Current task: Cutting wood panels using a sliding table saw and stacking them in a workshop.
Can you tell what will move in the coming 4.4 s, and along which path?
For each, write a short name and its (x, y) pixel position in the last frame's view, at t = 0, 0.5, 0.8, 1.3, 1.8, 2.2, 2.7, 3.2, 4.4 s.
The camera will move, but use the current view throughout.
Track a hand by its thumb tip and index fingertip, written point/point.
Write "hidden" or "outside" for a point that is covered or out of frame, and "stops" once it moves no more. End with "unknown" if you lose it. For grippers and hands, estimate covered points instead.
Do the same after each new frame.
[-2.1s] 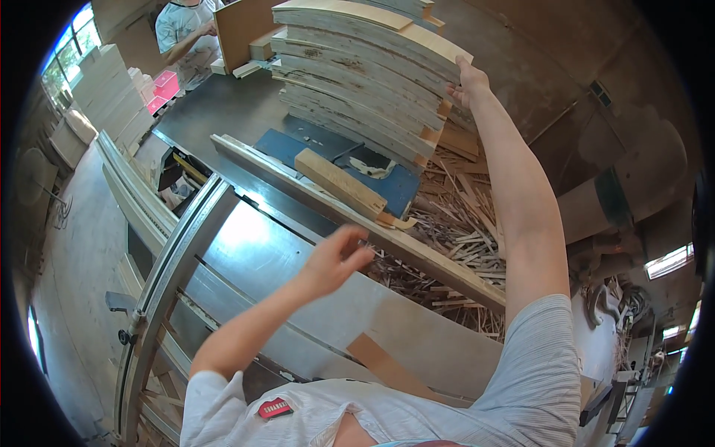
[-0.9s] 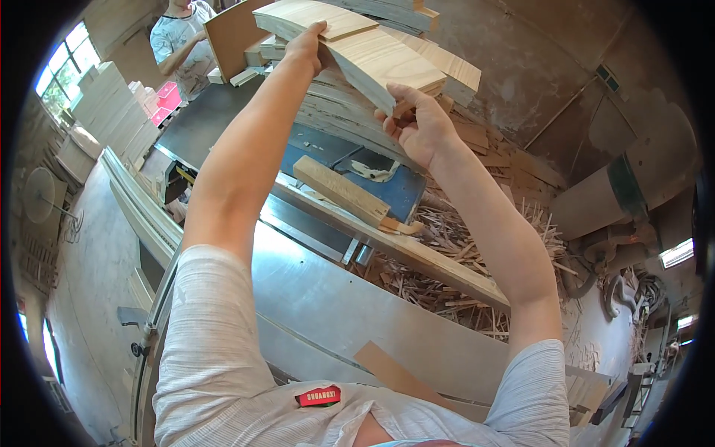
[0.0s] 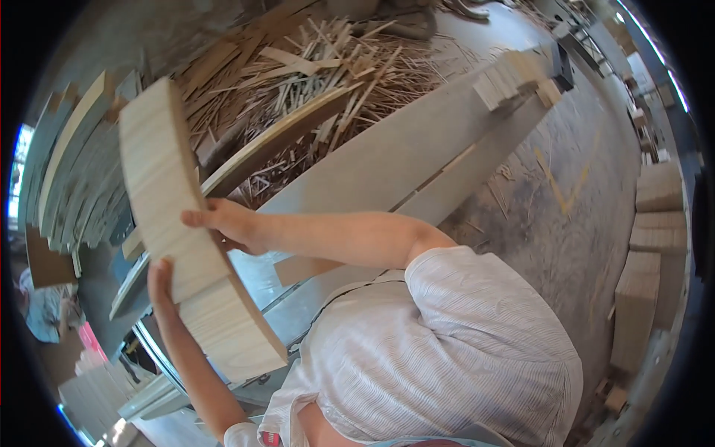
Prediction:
bundle of pale wood panels of uneven length: (190, 235) (387, 192) (395, 206) (303, 323) (287, 414) outside outside outside outside
left hand: (155, 263)/(161, 252) (330, 245)/(323, 226) (321, 260)/(317, 251) (295, 381)/(303, 363) outside/(332, 430) outside/(369, 441) outside outside outside
right hand: (181, 216)/(182, 217) (400, 175)/(385, 172) (424, 187)/(410, 184) (311, 283)/(301, 270) (294, 399)/(282, 381) (321, 432)/(313, 421) outside outside outside

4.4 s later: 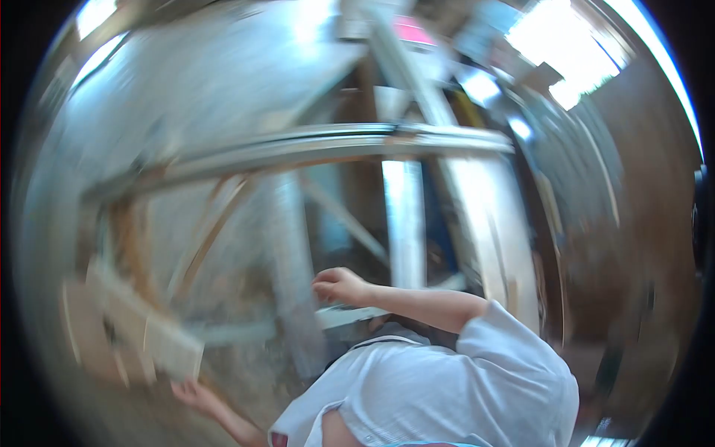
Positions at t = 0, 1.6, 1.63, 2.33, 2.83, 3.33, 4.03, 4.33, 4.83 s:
thick stack of pale wood panels: hidden (634, 226) (634, 228) (631, 230) (631, 233) (629, 235) (609, 258) (565, 273) (531, 289)
thin stack of pale wood panels: hidden hidden hidden hidden (626, 235) (624, 236) (607, 264) (563, 281) (553, 296)
left hand: (185, 377)/(171, 380) (635, 233)/(622, 228) (636, 233)/(623, 228) (635, 229)/(625, 226) (636, 224)/(623, 220) (633, 216)/(624, 211) (615, 250)/(599, 236) (576, 275)/(552, 265) (550, 299)/(542, 300)
right hand: (314, 287)/(312, 290) (637, 263)/(629, 262) (637, 263)/(629, 262) (635, 258)/(628, 256) (635, 262)/(628, 257) (632, 265)/(625, 258) (610, 316)/(601, 306) (581, 331)/(571, 320) (562, 344)/(553, 334)

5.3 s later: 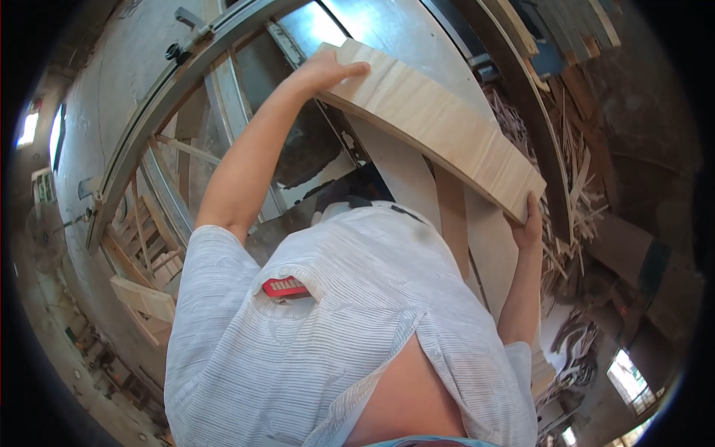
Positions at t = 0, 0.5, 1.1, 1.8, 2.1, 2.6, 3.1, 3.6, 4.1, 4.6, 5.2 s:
thick stack of pale wood panels: (436, 121) (438, 84) (367, 18) (276, 37) (294, 24) (303, 9) outside outside outside (302, 5) outside
thin stack of pale wood panels: (422, 141) (422, 141) (422, 141) (422, 141) (422, 141) (422, 141) (422, 141) (422, 141) (422, 141) (382, 92) (400, 106)
left hand: (372, 70)/(345, 65) (342, 10)/(345, 24) (202, 20)/(227, 20) (176, 73)/(192, 74) (198, 54)/(212, 59) (205, 40)/(221, 39) (250, 19)/(258, 25) (243, 15)/(252, 22) (243, 24)/(245, 31) (234, 32)/(237, 34) (251, 40)/(237, 40)
right hand: (531, 195)/(521, 190) (557, 163)/(543, 157) (534, 31)/(517, 31) outside outside outside outside outside (423, 22)/(418, 28) (498, 140)/(498, 140) (504, 180)/(498, 187)

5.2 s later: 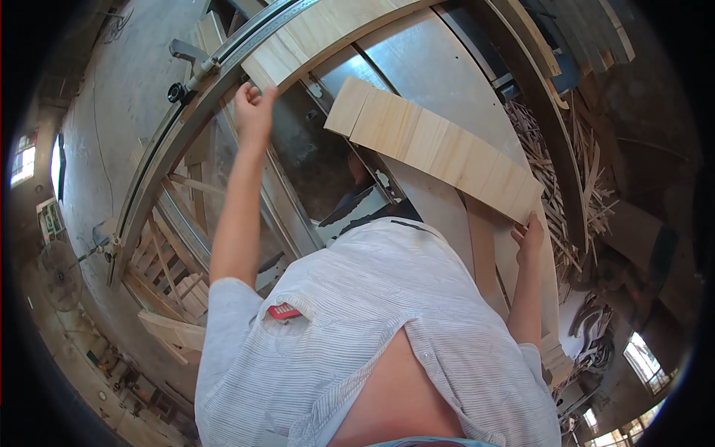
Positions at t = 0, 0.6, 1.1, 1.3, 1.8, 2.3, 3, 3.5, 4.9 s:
thin stack of pale wood panels: (438, 145) (440, 141) (420, 121) (404, 107) (372, 68) (372, 50) (374, 63) stops
left hand: (277, 88)/(257, 85) (352, 146)/(335, 99) (324, 118)/(305, 116) (305, 124)/(307, 126) (278, 109)/(291, 109) (278, 86)/(288, 92) (269, 103)/(287, 104) (288, 112)/(263, 115) (263, 88)/(277, 91)
right hand: (534, 210)/(526, 213) (525, 201)/(520, 202) (529, 146)/(530, 147) (506, 119)/(498, 125) (437, 48)/(440, 64) (429, 22)/(433, 38) (421, 32)/(424, 45) (412, 45)/(407, 59) (397, 44)/(403, 55)

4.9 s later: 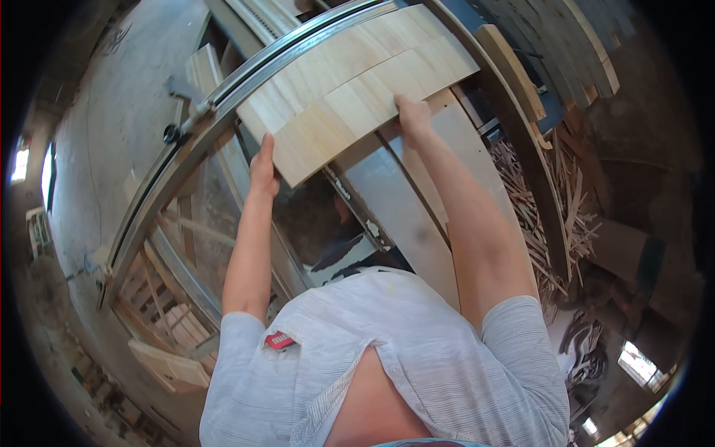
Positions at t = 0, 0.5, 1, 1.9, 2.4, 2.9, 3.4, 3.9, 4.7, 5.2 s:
thin stack of pale wood panels: (369, 103) (371, 103) (369, 106) (367, 98) (369, 98) (369, 95) (375, 92) (378, 89) (378, 92) (362, 100)
single pale wood panel: hidden hidden hidden hidden hidden hidden hidden hidden (431, 167) (398, 142)
left hand: (266, 131)/(278, 133) (264, 129)/(277, 131) (275, 144)/(277, 147) (286, 150)/(271, 152) (289, 149)/(278, 152) (325, 161)/(323, 139) (327, 154)/(324, 136) (324, 151)/(322, 133) (331, 156)/(329, 136) (309, 162)/(303, 140)
right hand: (399, 94)/(403, 105) (397, 90)/(396, 103) (399, 99)/(401, 111) (408, 96)/(410, 104) (414, 91)/(414, 98) (417, 102)/(413, 99) (410, 102)/(407, 104) (410, 100)/(408, 100) (459, 180)/(456, 162) (438, 147)/(433, 132)

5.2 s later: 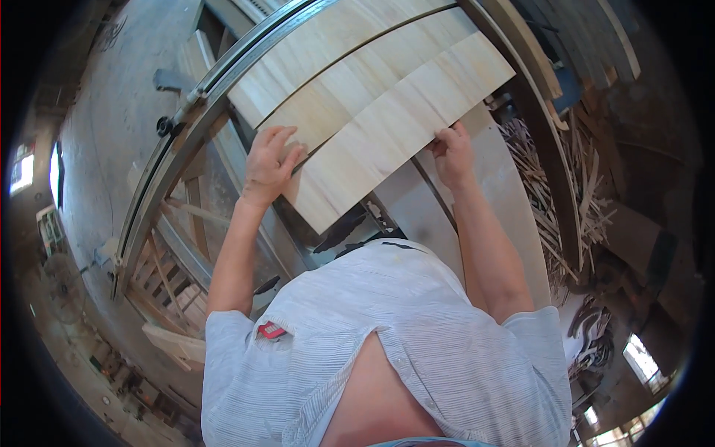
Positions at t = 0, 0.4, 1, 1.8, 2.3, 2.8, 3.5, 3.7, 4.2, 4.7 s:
single pale wood panel: (397, 125) (370, 105) (372, 77) (403, 64) (387, 74) (366, 86) (367, 79) (373, 75) (374, 74) (367, 72)
left hand: (301, 151)/(293, 129) (295, 169)/(273, 157) (292, 146)/(270, 141) (322, 147)/(298, 118) (298, 139)/(299, 146) (286, 148)/(285, 150) (283, 138)/(275, 133) (287, 134)/(283, 130) (268, 114)/(271, 113) (254, 119)/(266, 113)
right hand: (441, 130)/(435, 113) (415, 102)/(414, 104) (408, 74)/(409, 85) (425, 58)/(438, 67) (430, 64)/(433, 81) (413, 71)/(417, 83) (410, 70)/(410, 85) (416, 70)/(416, 85) (422, 55)/(431, 74) (410, 56)/(424, 75)

